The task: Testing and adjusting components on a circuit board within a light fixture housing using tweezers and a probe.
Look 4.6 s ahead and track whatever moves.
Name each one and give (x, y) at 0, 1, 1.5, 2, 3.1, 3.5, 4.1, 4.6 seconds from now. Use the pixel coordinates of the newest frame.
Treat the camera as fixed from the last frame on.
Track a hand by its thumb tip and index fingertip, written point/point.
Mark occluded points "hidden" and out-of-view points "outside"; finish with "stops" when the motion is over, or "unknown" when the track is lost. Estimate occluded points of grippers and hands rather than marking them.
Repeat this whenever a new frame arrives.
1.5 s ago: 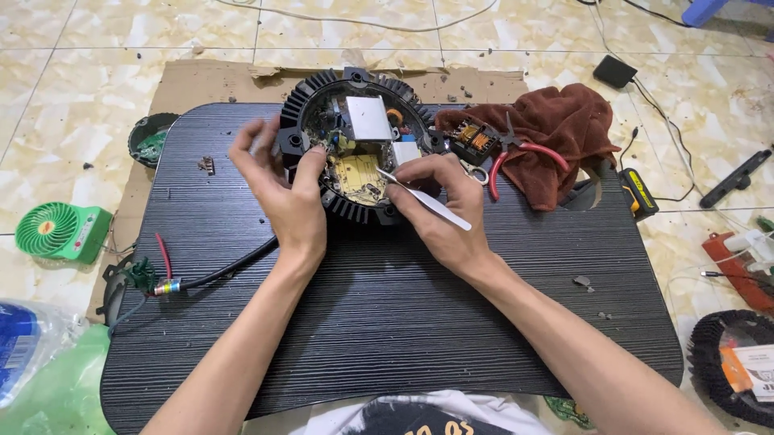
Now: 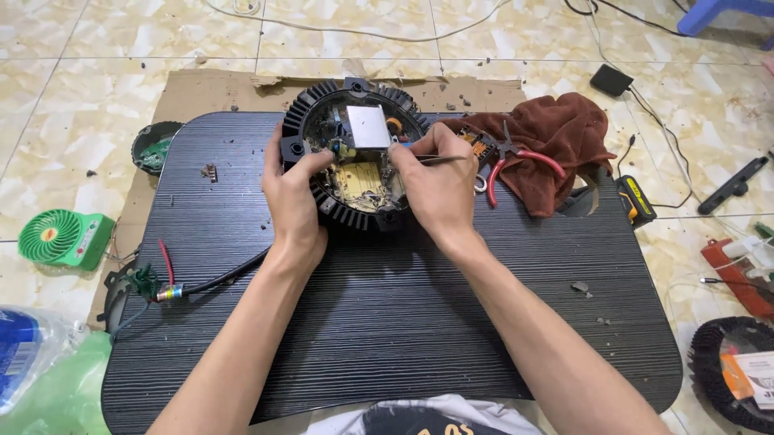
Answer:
metal tweezers: (428, 160) (431, 132) (435, 157) (425, 157) (434, 163) (422, 177) (418, 190) (456, 160)
left hand: (339, 151)/(288, 115) (338, 166)/(286, 114) (336, 162)/(284, 116) (329, 161)/(284, 121) (329, 156)/(284, 123) (328, 160)/(285, 123) (326, 160)/(283, 123) (317, 169)/(269, 146)
right hand: (396, 151)/(402, 159) (397, 145)/(413, 146) (395, 145)/(407, 161) (391, 146)/(398, 161) (389, 162)/(400, 157) (387, 166)/(409, 171) (378, 179)/(398, 192) (436, 134)/(448, 147)

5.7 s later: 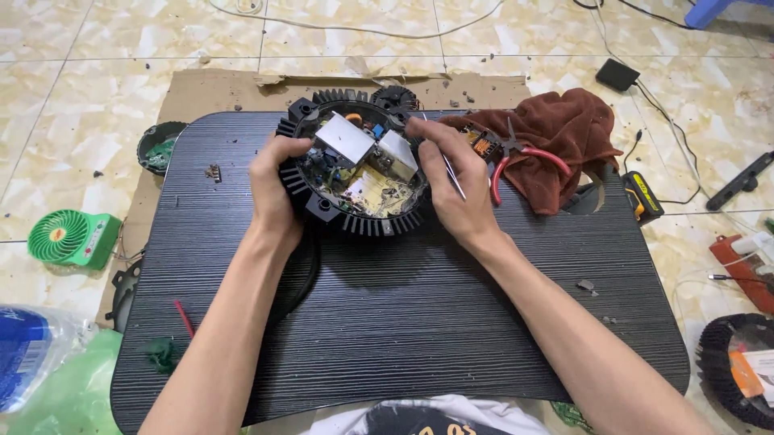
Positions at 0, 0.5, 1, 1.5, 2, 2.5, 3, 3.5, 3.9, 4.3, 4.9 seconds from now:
metal tweezers: (445, 160) (427, 181) (431, 184) (430, 187) (436, 171) (446, 149) (444, 170) (438, 170) (442, 150) (444, 150) (434, 177)
left hand: (302, 147)/(303, 147) (311, 142)/(297, 113) (321, 145)/(302, 121) (319, 156)/(306, 118) (315, 163)/(302, 123) (313, 170)/(303, 125) (312, 164)/(306, 123) (318, 160)/(312, 121) (318, 162)/(314, 121) (314, 162)/(304, 122) (315, 158)/(310, 121)
right hand: (424, 145)/(407, 119) (395, 180)/(406, 168) (398, 182)/(406, 173) (402, 179)/(413, 182) (398, 174)/(413, 175) (408, 163)/(412, 163) (409, 165)/(425, 161) (408, 170)/(415, 165) (408, 162)/(412, 159) (409, 164)/(415, 161) (407, 166)/(423, 172)

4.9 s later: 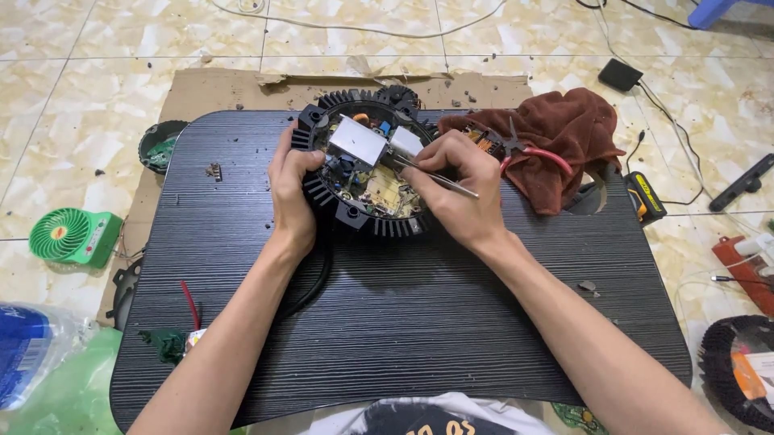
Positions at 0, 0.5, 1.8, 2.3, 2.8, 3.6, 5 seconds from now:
metal tweezers: (435, 178) (431, 160) (442, 180) (445, 182) (450, 165) (454, 154) (455, 159)
right hand: (408, 166)/(424, 173) (402, 167)/(412, 165) (410, 173)/(430, 174) (407, 176)/(427, 176) (406, 173)/(422, 156) (428, 153)/(440, 150) (425, 159)/(437, 150)

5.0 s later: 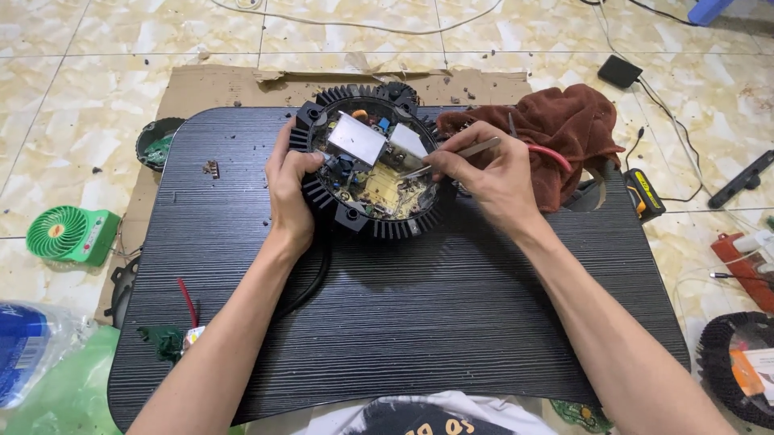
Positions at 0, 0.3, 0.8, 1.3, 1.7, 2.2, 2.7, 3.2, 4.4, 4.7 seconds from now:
round black finned light fixture housing with circuit board and cable: (365, 162) (366, 161) (362, 161) (341, 161) (346, 162) (352, 162) stops
metal tweezers: (453, 157) (451, 160) (446, 164) (429, 164) (424, 167) (433, 165) (438, 164) (438, 168) (435, 170) (478, 128)
left hand: (310, 166)/(304, 121) (312, 163)/(307, 120) (306, 158)/(309, 117) (293, 152)/(294, 113) (293, 152)/(285, 111) (296, 159)/(288, 117) (303, 158)/(296, 115) (296, 145)/(282, 114) (294, 150)/(288, 116) (298, 150)/(294, 116)
right hand: (424, 156)/(435, 148) (424, 155)/(436, 150) (413, 168)/(430, 159) (396, 170)/(411, 160) (397, 170)/(414, 164) (404, 169)/(421, 164) (409, 173)/(425, 167) (405, 171)/(424, 164) (404, 173)/(421, 172) (459, 103)/(470, 118)

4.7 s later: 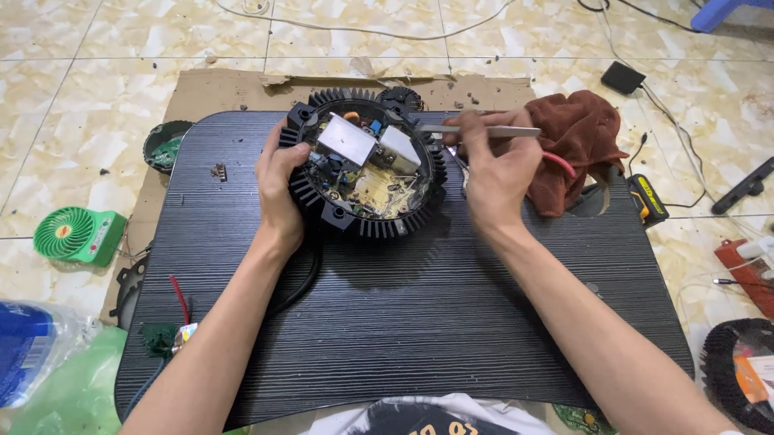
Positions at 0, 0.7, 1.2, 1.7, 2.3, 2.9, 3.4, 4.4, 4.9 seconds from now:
round black finned light fixture housing with circuit board and cable: (359, 163) (342, 164) (344, 162) (342, 161) (345, 162) stops
metal tweezers: (480, 130) (438, 169) (486, 141) (437, 167) (479, 134) (438, 165) (422, 174) (427, 181) (411, 187)
left hand: (303, 152)/(299, 118) (292, 155)/(298, 124) (289, 150)/(294, 120) (292, 138)/(286, 113) (293, 153)/(306, 127) (293, 152)/(301, 126) (292, 151)/(305, 124) (295, 157)/(292, 120) (289, 164)/(286, 128)
right hand: (462, 106)/(472, 121) (413, 174)/(424, 163) (453, 128)/(466, 129) (414, 168)/(424, 161) (451, 121)/(461, 123) (406, 170)/(414, 160) (393, 177)/(399, 169) (395, 171)/(403, 178) (375, 193)/(387, 200)

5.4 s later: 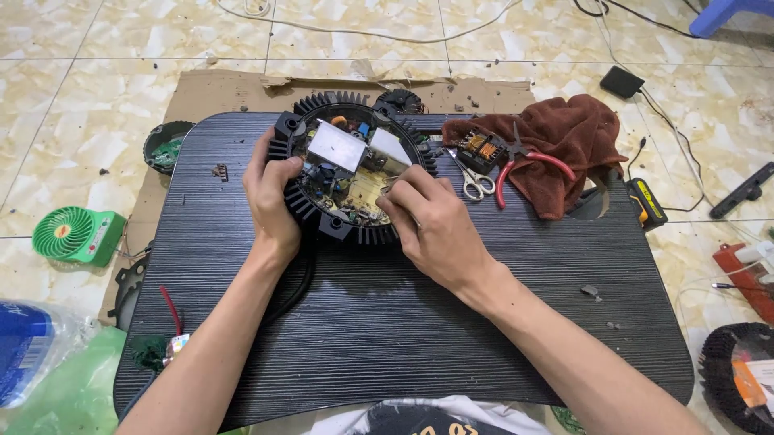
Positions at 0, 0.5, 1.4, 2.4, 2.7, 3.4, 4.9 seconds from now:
metal tweezers: (408, 198) (422, 190) (421, 205) (431, 177) (432, 175) (437, 169) (417, 203)
right hand: (378, 199)/(387, 209) (396, 179)/(398, 191) (392, 220)/(392, 210) (424, 169)/(417, 181) (428, 165)/(419, 177) (413, 173)/(425, 164) (401, 211)/(394, 205)

